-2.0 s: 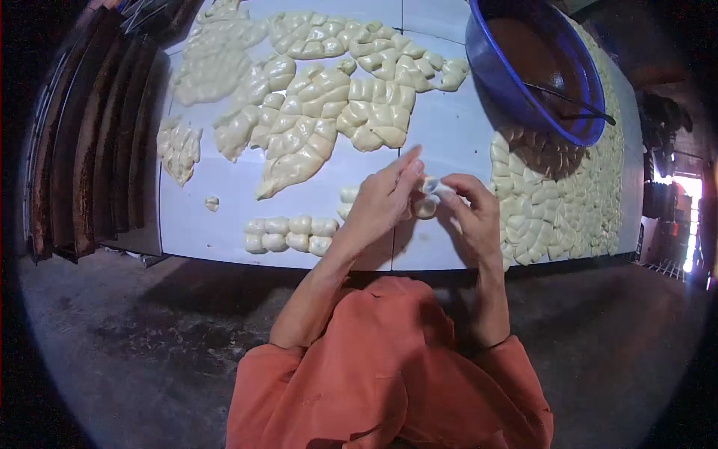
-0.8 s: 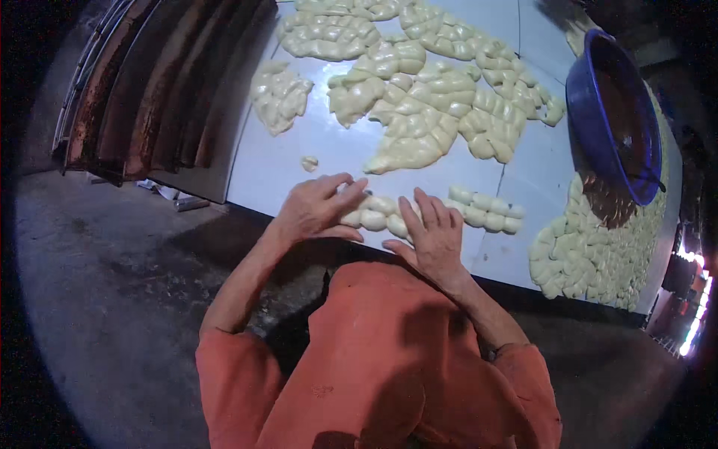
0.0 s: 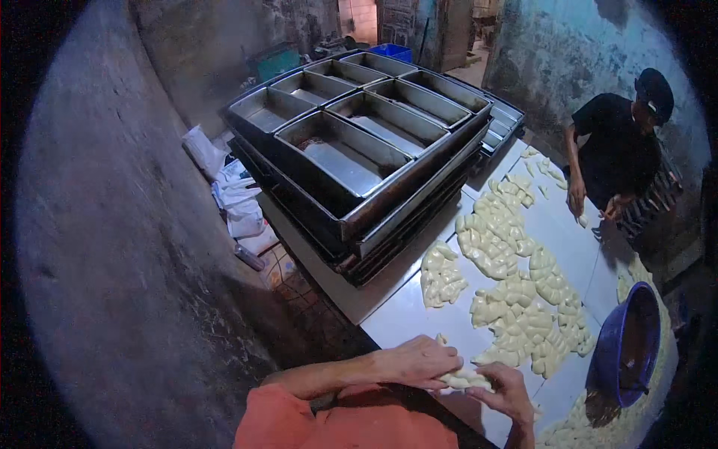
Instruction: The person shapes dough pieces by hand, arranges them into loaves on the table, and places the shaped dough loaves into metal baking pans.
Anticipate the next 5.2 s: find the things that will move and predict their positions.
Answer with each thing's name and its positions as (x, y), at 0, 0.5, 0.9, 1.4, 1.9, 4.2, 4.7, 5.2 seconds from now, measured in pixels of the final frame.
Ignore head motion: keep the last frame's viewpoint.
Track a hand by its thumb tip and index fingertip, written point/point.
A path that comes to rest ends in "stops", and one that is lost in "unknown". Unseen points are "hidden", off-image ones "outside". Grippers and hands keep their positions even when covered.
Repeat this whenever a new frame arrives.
long loaf of joined dough balls: (462, 377) (336, 130) (339, 158) (359, 155) stops
loaf of joined dough balls: (522, 401) (522, 401) (522, 401) (522, 401) (518, 404) (403, 131) stops
left hand: (443, 384)/(450, 364) (324, 150)/(339, 117) (324, 164)/(346, 140) (293, 143)/(322, 111) (466, 351)/(463, 326) unknown
right hand: (469, 388)/(478, 369) (338, 164)/(365, 131) (364, 183)/(362, 159) (401, 206)/(418, 212) (525, 409)/(552, 398) (512, 252)/(518, 250) (455, 285)/(466, 280) (457, 289)/(462, 284)

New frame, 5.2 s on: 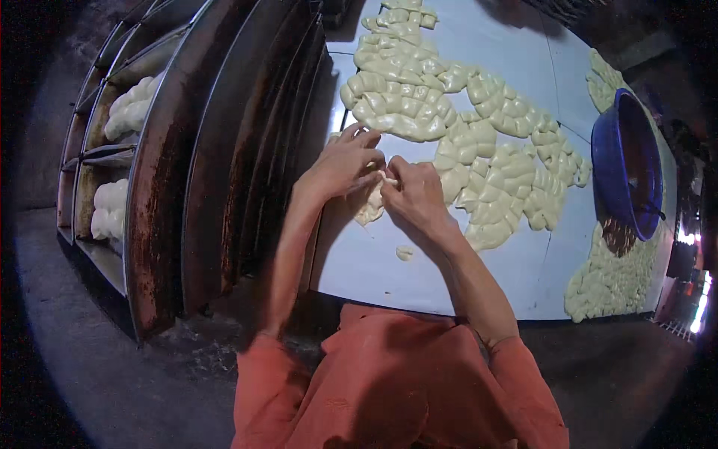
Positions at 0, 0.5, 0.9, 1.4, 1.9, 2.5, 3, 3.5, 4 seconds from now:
small dough piece: (387, 177) (387, 183) (389, 184) (385, 197) (400, 194) (417, 223) (466, 223) (564, 248) (645, 224)
left hand: (375, 173)/(377, 159) (374, 160)/(373, 151) (382, 182)/(386, 169) (371, 177)/(387, 137) (385, 209)/(390, 159) (387, 206)/(391, 192) (457, 229)/(454, 208) (562, 262)/(555, 203) (576, 262)/(574, 224)
right hand: (390, 182)/(393, 172) (398, 187)/(407, 175) (393, 187)/(398, 182) (394, 203)/(403, 190) (393, 196)/(395, 185) (418, 222)/(418, 214) (467, 224)/(463, 206) (552, 244)/(560, 228) (640, 219)/(641, 212)

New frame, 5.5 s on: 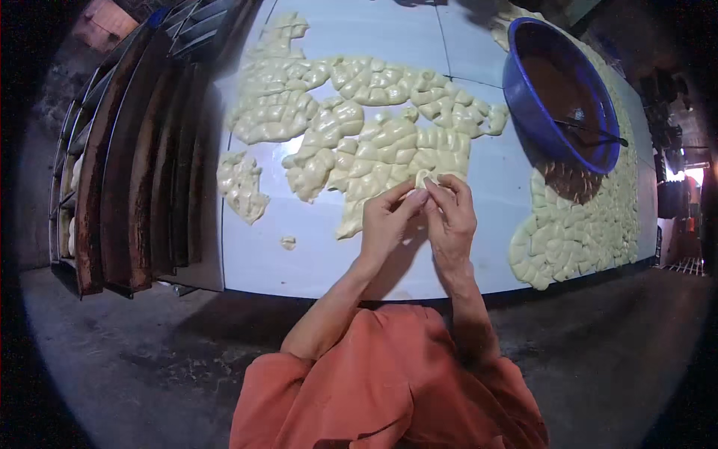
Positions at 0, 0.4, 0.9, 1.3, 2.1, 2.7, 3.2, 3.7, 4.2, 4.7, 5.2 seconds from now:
small dough piece: (424, 181) (415, 189) (417, 204) (412, 217) hidden hidden hidden hidden (406, 254) stops
small dough piece: hidden hidden hidden hidden (231, 157) (231, 152) (229, 154) (260, 140) (388, 155) (530, 121) (540, 117)
left hand: (419, 190)/(418, 180) (406, 183)/(407, 175) (406, 199)/(410, 187) (413, 219)/(420, 207) (245, 194)/(240, 186) (238, 164)/(238, 159) (237, 166)/(237, 162) (281, 165)/(253, 135) (370, 158)/(342, 112) (468, 201)/(458, 160) (439, 211)/(436, 194)
right hand: (425, 199)/(431, 176) (411, 196)/(414, 183) (411, 213)/(414, 196) (418, 207)/(425, 205) (305, 186)/(308, 172) (233, 139)/(233, 139) (230, 162)/(225, 155) (268, 136)/(270, 126) (389, 151)/(394, 132) (546, 113)/(541, 108) (530, 121)/(527, 119)

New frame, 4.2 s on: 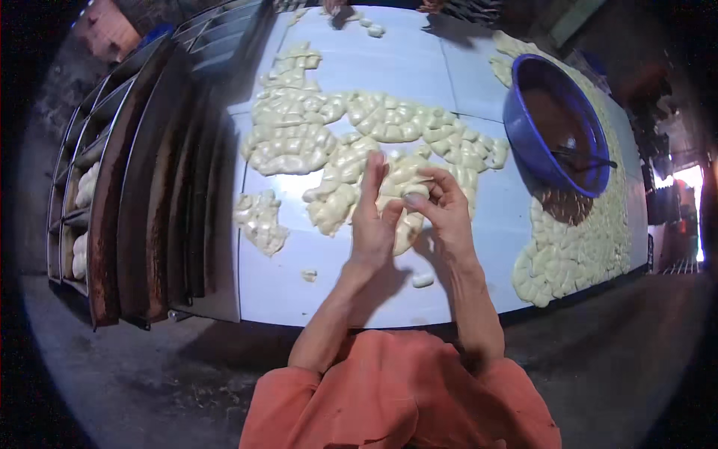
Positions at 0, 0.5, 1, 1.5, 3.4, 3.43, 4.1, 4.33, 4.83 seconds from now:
small dough piece: (416, 195) (534, 160) (538, 149) (522, 169) (421, 251) (417, 257) (411, 286) (406, 278) (406, 278)
left hand: (404, 198)/(370, 151) (480, 233)/(469, 196) (454, 243)/(449, 227) (489, 194)/(493, 194) (418, 238)/(420, 233) (415, 241)/(418, 237) (412, 294)/(407, 266) (361, 284)/(347, 258) (252, 210)/(239, 201)
right hand: (415, 190)/(418, 172) (549, 151)/(544, 146) (528, 153)/(525, 151) (531, 146)/(526, 146) (429, 242)/(434, 235) (429, 251)/(430, 241) (420, 277)/(416, 271) (382, 240)/(382, 231) (244, 198)/(239, 187)

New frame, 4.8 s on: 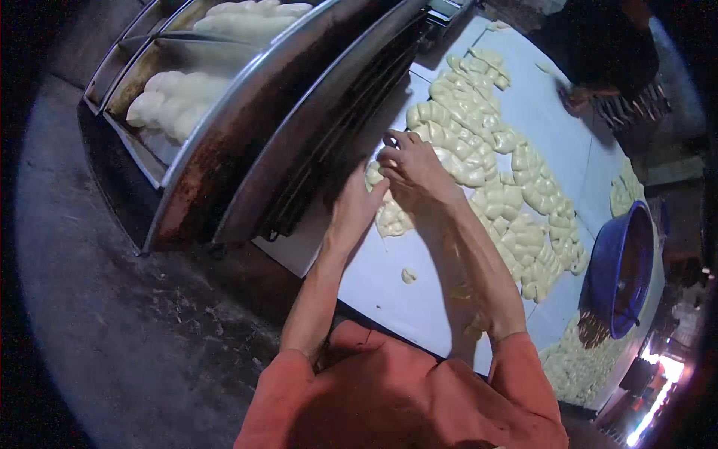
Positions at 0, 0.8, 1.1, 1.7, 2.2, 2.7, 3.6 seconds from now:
small dough piece: (376, 172) (391, 169) (404, 162) (482, 185) (578, 300) (622, 294) (588, 305)
left hand: (390, 177)/(376, 157) (392, 177)/(384, 152) (390, 177)/(393, 168) (466, 201)/(454, 165) (577, 305)/(583, 262) (547, 310)/(552, 289) (581, 292)/(580, 298)
right hand: (391, 160)/(391, 146) (401, 173)/(395, 165) (400, 169)/(397, 162) (486, 181)/(481, 164) (573, 287)/(576, 277) (628, 286)/(624, 285) (600, 291)/(598, 285)

